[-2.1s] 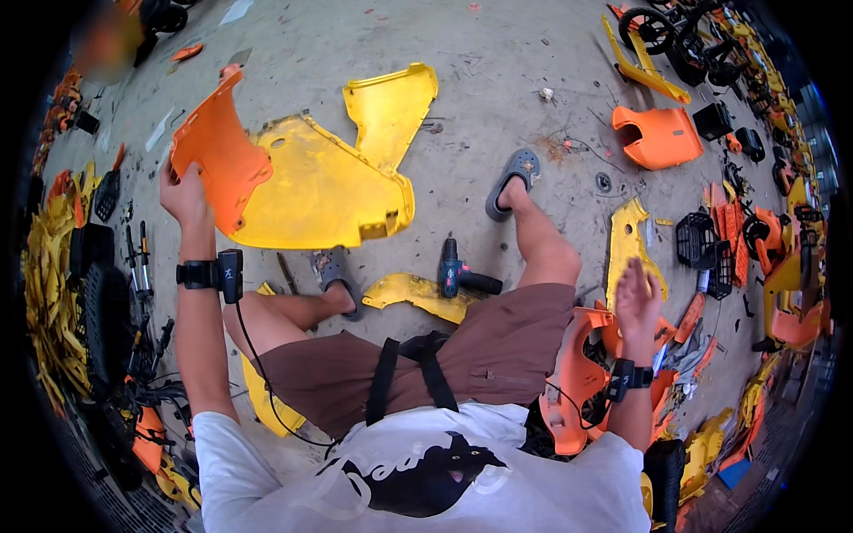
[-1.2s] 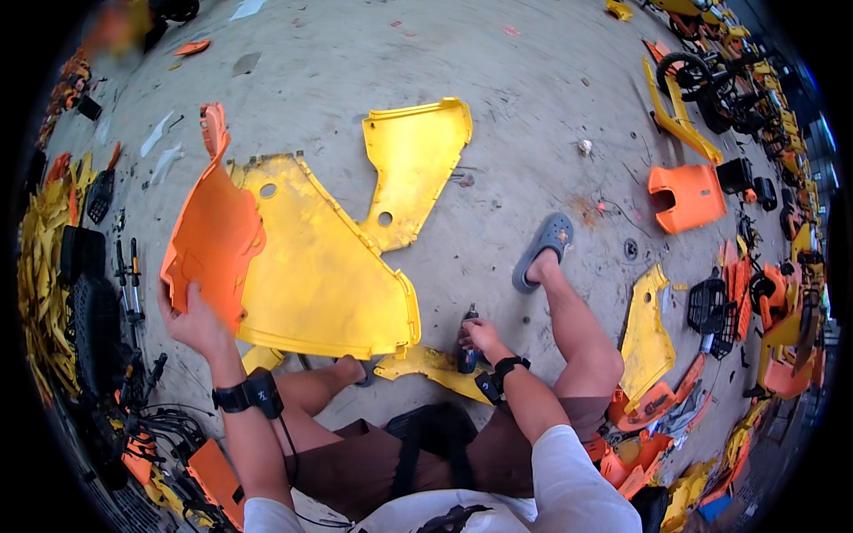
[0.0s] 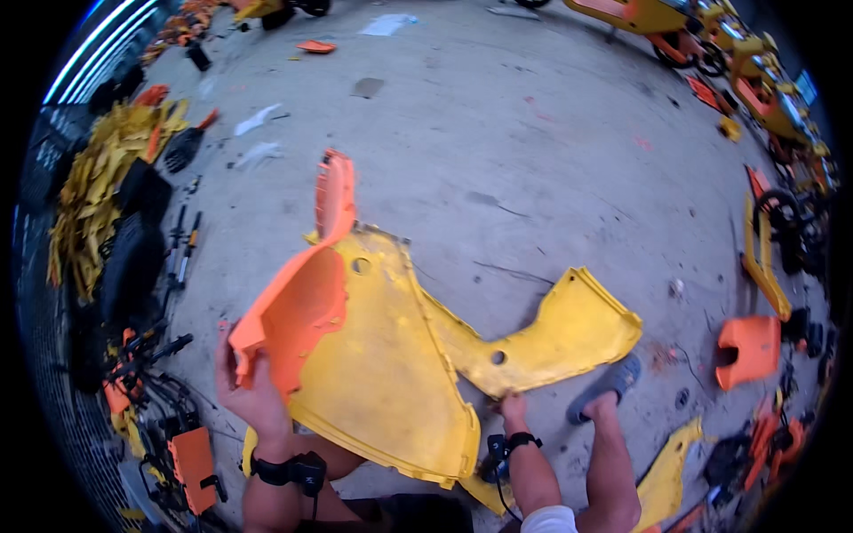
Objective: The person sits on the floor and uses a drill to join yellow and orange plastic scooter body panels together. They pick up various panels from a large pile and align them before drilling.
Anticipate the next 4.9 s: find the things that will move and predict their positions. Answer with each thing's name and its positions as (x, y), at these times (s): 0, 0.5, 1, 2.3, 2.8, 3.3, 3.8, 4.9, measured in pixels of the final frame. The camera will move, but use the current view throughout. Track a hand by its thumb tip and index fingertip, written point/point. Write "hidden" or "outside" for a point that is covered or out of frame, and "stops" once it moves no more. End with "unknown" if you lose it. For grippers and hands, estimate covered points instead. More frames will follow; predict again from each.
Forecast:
joined orange and yellow scooter panel: (353, 346) (359, 347) (355, 361) (432, 384) (440, 365) (415, 362) (418, 369) (422, 336)
long yellow scooter side panel: (540, 349) (543, 330) (548, 345) (513, 435) (510, 402) (495, 401) (490, 404) (489, 396)
left hand: (250, 354)/(219, 331) (249, 362)/(218, 343) (246, 378)/(220, 357) (405, 387)/(408, 374) (433, 391)/(452, 379) (390, 396)/(386, 368) (393, 389)/(378, 386) (354, 341)/(368, 332)
right hand: (506, 386)/(501, 390) (627, 314)/(642, 295) (648, 325)/(658, 325) (552, 486)/(567, 464) (508, 461)/(531, 445) (516, 437)/(520, 431) stops

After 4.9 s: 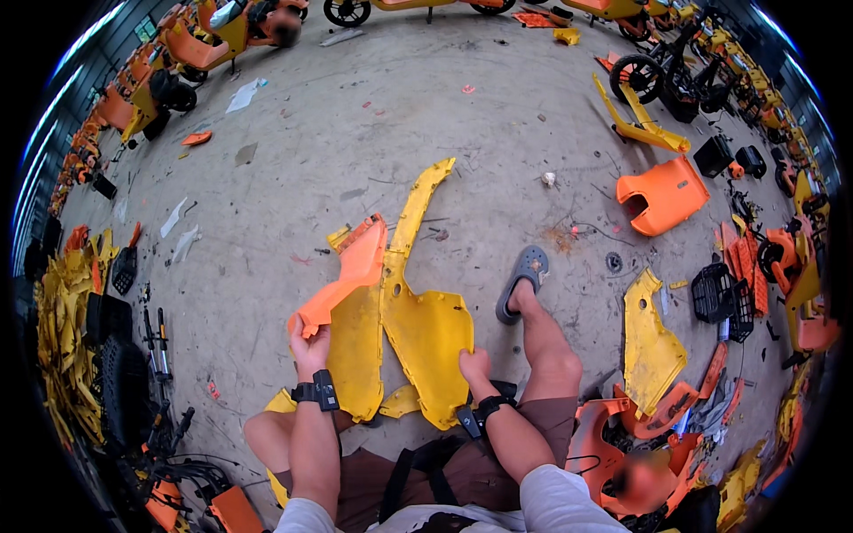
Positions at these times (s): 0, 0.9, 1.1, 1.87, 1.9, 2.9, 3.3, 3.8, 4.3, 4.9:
joined orange and yellow scooter panel: (353, 306) (260, 301) (255, 312) (262, 373) (252, 373) (252, 373) (252, 373) (252, 373) (252, 373) hidden
long yellow scooter side panel: (420, 326) (433, 327) (427, 321) (391, 317) (391, 317) hidden hidden hidden hidden hidden
left hand: (294, 314)/(303, 306) (254, 300)/(255, 285) (252, 287)/(254, 277) (213, 389)/(224, 391) (216, 392)/(226, 395) (163, 365)/(171, 373) (160, 298)/(166, 297) (106, 212)/(108, 215) (110, 195)/(112, 198) (91, 209)/(93, 211)
right hand: (463, 349)/(466, 349) (476, 357)/(480, 357) (476, 367)/(482, 365) (480, 356)/(479, 360) (493, 344)/(492, 349) (275, 122)/(282, 128) (194, 94)/(196, 98) (179, 100)/(180, 103) (148, 117)/(151, 117) (125, 136)/(125, 138)

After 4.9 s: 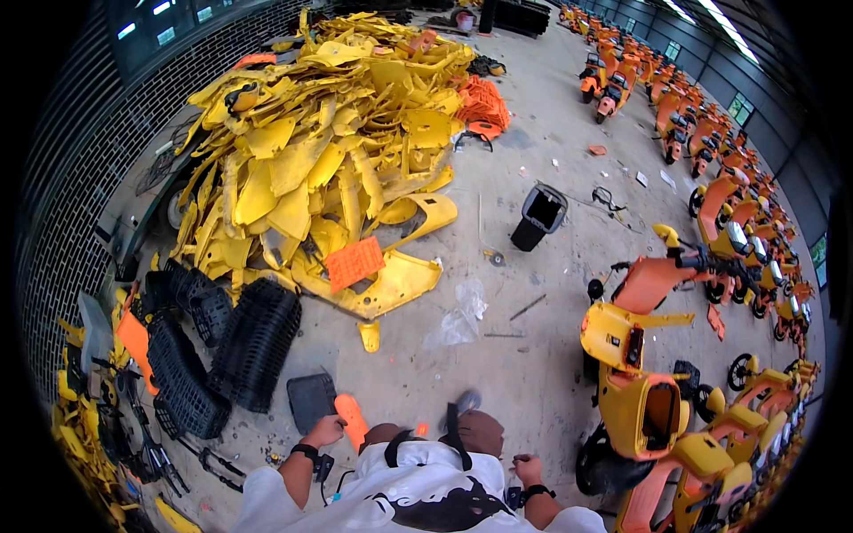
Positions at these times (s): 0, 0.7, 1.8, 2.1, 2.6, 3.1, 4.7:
left hand: (339, 432)/(344, 426) (412, 343)/(408, 341) (468, 183)/(464, 180) (467, 177)/(466, 177) (455, 149)/(450, 148) (483, 149)/(478, 149) (473, 139)/(471, 142)
right hand: (517, 461)/(514, 458) (544, 291)/(537, 289) (541, 168)/(540, 171) (533, 146)/(533, 150) (500, 111)/(500, 116) (485, 99)/(486, 103) unknown

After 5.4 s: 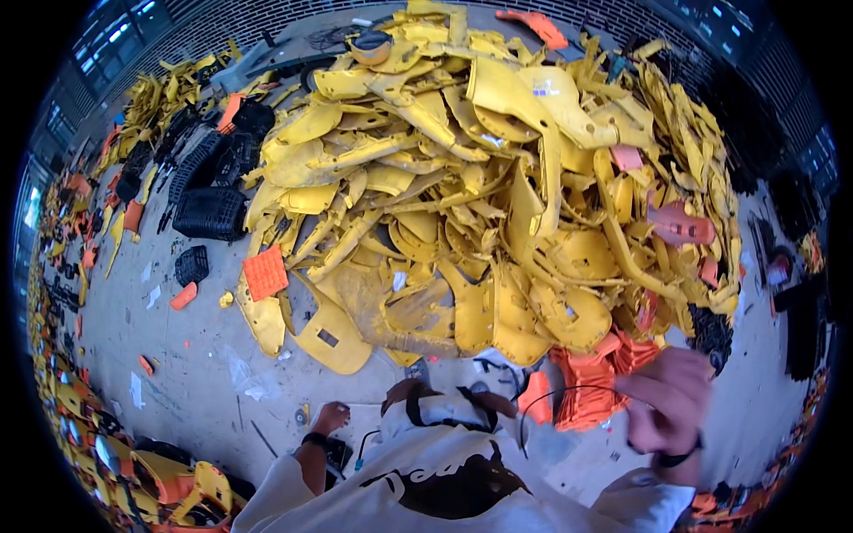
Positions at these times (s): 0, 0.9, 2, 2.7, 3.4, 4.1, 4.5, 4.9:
yellow scooter side panel with purple logo: (560, 107) (560, 107) (560, 107) (560, 107) (586, 111) (627, 92) (669, 92) (514, 174)
left hand: (349, 410)/(351, 410) (377, 413)/(377, 411) (376, 395)/(377, 393) (412, 358)/(405, 353) (425, 367)/(427, 375) (421, 364)/(423, 374) (454, 282)/(452, 283) (438, 187)/(451, 172)
right hand: (629, 401)/(630, 389) (552, 423)/(547, 424) (586, 303)/(580, 305) (602, 235)/(597, 238) (609, 146)/(608, 148) (652, 103)/(650, 105) (717, 191)/(715, 182) (608, 255)/(600, 239)

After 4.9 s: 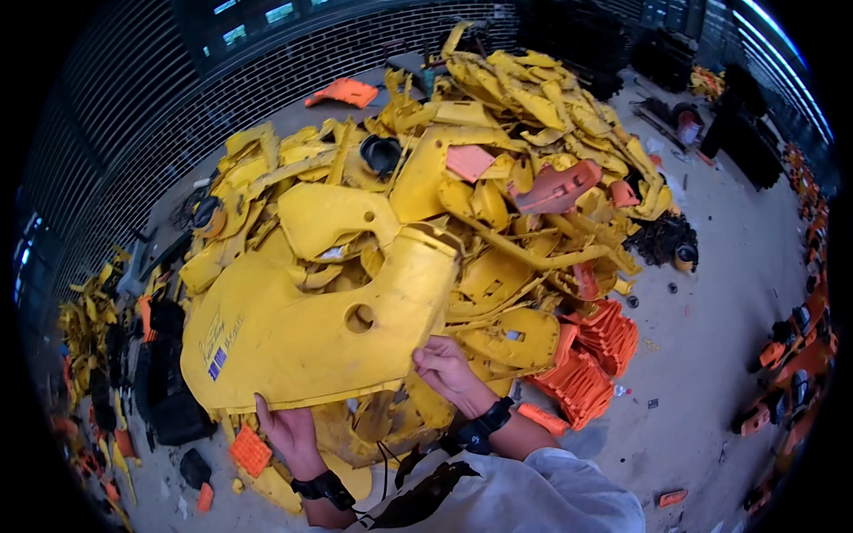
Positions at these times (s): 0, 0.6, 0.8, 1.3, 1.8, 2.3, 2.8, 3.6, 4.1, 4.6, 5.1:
yellow scooter side panel with purple logo: (313, 326) (245, 432) (242, 449) (238, 477) (218, 480) (196, 496) (232, 461) (248, 489) (252, 525) outside outside
left hand: (252, 395)/(259, 369) (214, 482)/(214, 464) (223, 502)/(224, 484) (210, 508)/(204, 490) (189, 507)/(182, 487) (185, 532)/(174, 514) (200, 487)/(197, 473) (224, 506)/(223, 492) outside unknown
right hand: (418, 354)/(404, 343) (401, 372)/(380, 386) (402, 353)/(377, 366) (414, 252)/(394, 251) (435, 228)/(406, 206) (466, 239)/(444, 203) (418, 235)/(405, 221) (349, 177)/(348, 190) (370, 219)/(354, 207) (301, 291)/(286, 273) (203, 438)/(193, 408)

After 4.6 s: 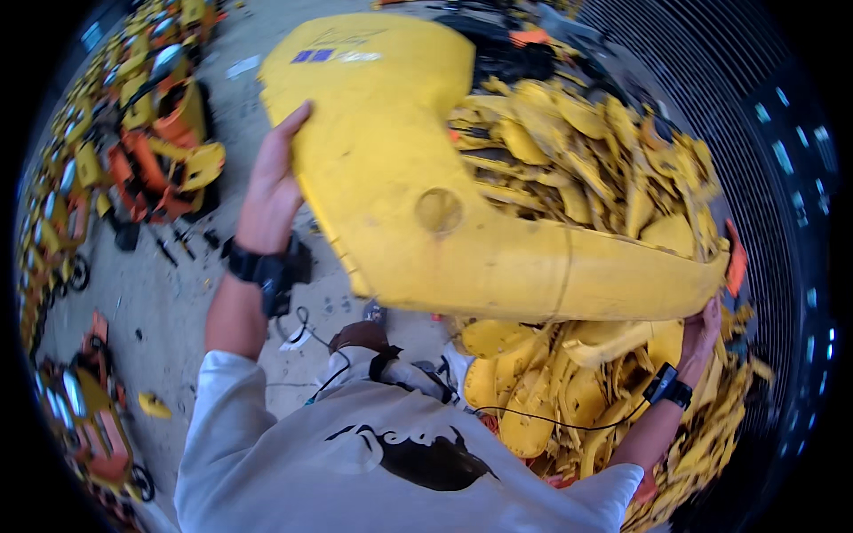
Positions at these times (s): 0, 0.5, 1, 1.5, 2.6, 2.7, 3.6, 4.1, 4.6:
yellow scooter side panel with purple logo: (400, 167) (273, 96) (255, 103) (247, 88) (220, 55) (219, 50) outside outside outside
left hand: (306, 106)/(333, 99) (208, 86)/(226, 76) (201, 98)/(210, 93) (208, 77)/(210, 77) (195, 57)/(196, 59) (194, 55)/(194, 57) outside outside outside
right hand: (712, 298)/(710, 278) (586, 148)/(596, 138) (492, 133)/(508, 129) (427, 115)/(436, 111) (347, 46)/(356, 49) (340, 39)/(350, 42) outside outside outside

